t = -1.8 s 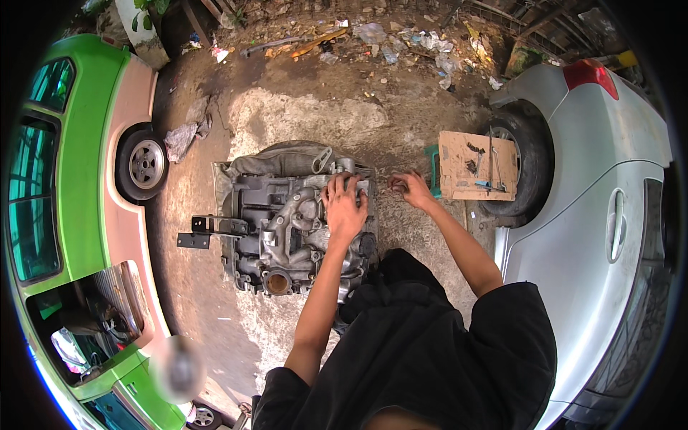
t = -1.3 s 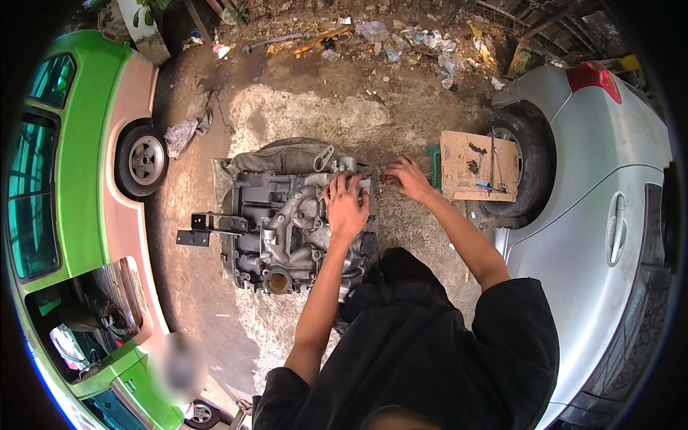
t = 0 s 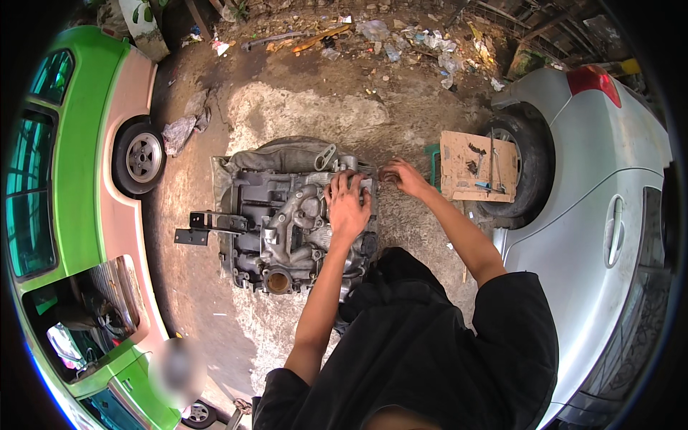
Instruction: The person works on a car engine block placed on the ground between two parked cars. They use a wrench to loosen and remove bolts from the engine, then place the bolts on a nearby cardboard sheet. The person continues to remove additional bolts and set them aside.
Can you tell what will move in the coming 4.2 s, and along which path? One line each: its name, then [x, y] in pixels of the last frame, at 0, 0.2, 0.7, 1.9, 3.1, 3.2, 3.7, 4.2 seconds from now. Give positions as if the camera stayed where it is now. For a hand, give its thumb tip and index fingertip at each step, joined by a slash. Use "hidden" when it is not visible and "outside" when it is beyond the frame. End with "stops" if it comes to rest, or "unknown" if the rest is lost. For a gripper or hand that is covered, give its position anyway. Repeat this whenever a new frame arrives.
silver open-end wrench: [386, 177] [386, 178] [385, 179] [394, 199] [384, 166] [381, 169] [381, 214] [402, 205]
right hand: [393, 180]/[382, 175] [395, 181]/[384, 177] [388, 184]/[382, 181] [393, 195]/[388, 197] [390, 180]/[379, 178] [388, 178]/[375, 173] [379, 208]/[376, 209] [399, 197]/[395, 195]

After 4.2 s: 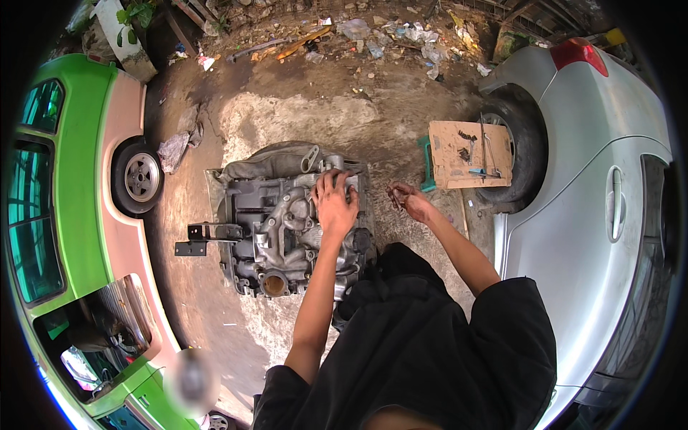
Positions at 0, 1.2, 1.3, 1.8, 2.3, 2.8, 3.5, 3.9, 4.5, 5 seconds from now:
silver open-end wrench: [394, 199] [371, 163] [370, 164] [381, 200] [387, 205] [387, 171] [373, 166] [367, 164] [367, 165] [372, 216]
right hand: [391, 191]/[387, 190] [382, 174]/[368, 172] [379, 173]/[364, 167] [370, 198]/[371, 198] [387, 199]/[386, 198] [389, 177]/[386, 172] [384, 170]/[371, 170] [374, 163]/[351, 157] [379, 164]/[356, 155] [369, 206]/[368, 210]

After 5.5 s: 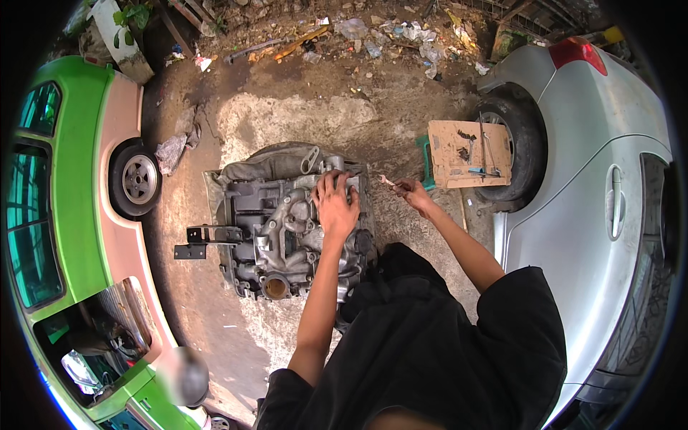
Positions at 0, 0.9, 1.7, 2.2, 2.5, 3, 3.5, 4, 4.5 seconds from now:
silver open-end wrench: [393, 186] [366, 162] [380, 183] [380, 215] [388, 181] [379, 167] [368, 161] [368, 163] [377, 204]
right hand: [390, 187]/[391, 188] [375, 170]/[369, 169] [380, 190]/[379, 185] [376, 206]/[372, 215] [387, 181]/[385, 185] [388, 169]/[380, 169] [380, 168]/[371, 169] [376, 169]/[365, 170] [373, 201]/[372, 206]

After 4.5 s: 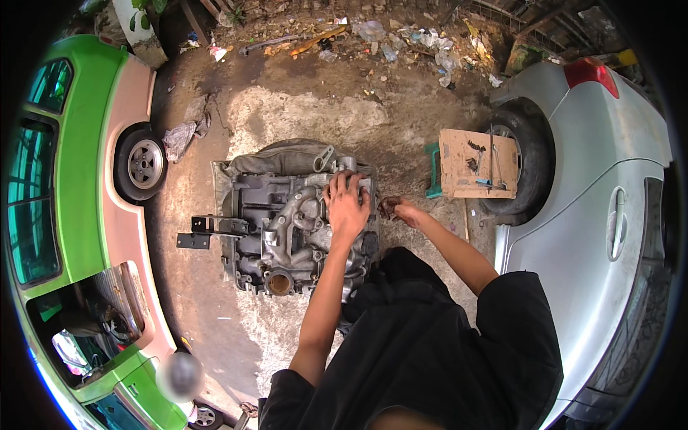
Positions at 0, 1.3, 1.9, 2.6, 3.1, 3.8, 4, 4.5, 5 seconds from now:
silver open-end wrench: [384, 207] [400, 171] [392, 169] [378, 166] [377, 165] [383, 204] [382, 215] [380, 218] [380, 187]
right hand: [380, 204]/[379, 209] [394, 177]/[395, 171] [392, 158]/[394, 162] [372, 156]/[378, 161] [370, 163]/[375, 166] [384, 190]/[382, 194] [384, 201]/[382, 206] [378, 225]/[381, 227] [379, 188]/[384, 186]

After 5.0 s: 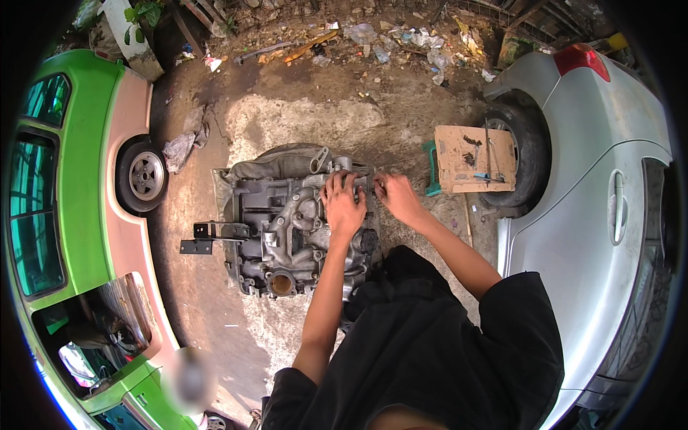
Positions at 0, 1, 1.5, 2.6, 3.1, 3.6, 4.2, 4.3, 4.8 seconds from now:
silver open-end wrench: [377, 185] [394, 189] [395, 193] [380, 194] [376, 210] [369, 199] [375, 170] [385, 179] [400, 165]
right hand: [376, 186]/[381, 184] [401, 193]/[397, 190] [387, 188]/[389, 192] [374, 190]/[373, 192] [379, 231]/[382, 205] [371, 206]/[366, 203] [377, 157]/[375, 162] [383, 164]/[381, 171] [409, 158]/[407, 160]

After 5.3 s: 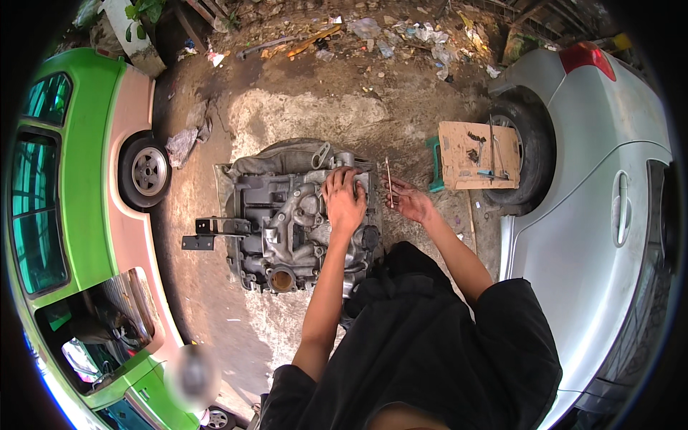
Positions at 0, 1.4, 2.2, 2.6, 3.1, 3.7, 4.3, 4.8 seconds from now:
silver open-end wrench: [389, 183] [382, 168] [393, 203] [406, 194] [386, 169] [379, 165] stops
right hand: [393, 187]/[384, 178] [394, 172]/[381, 167] [388, 198]/[388, 206] [401, 192]/[402, 194] [394, 167]/[388, 165] [390, 165]/[379, 167] stops

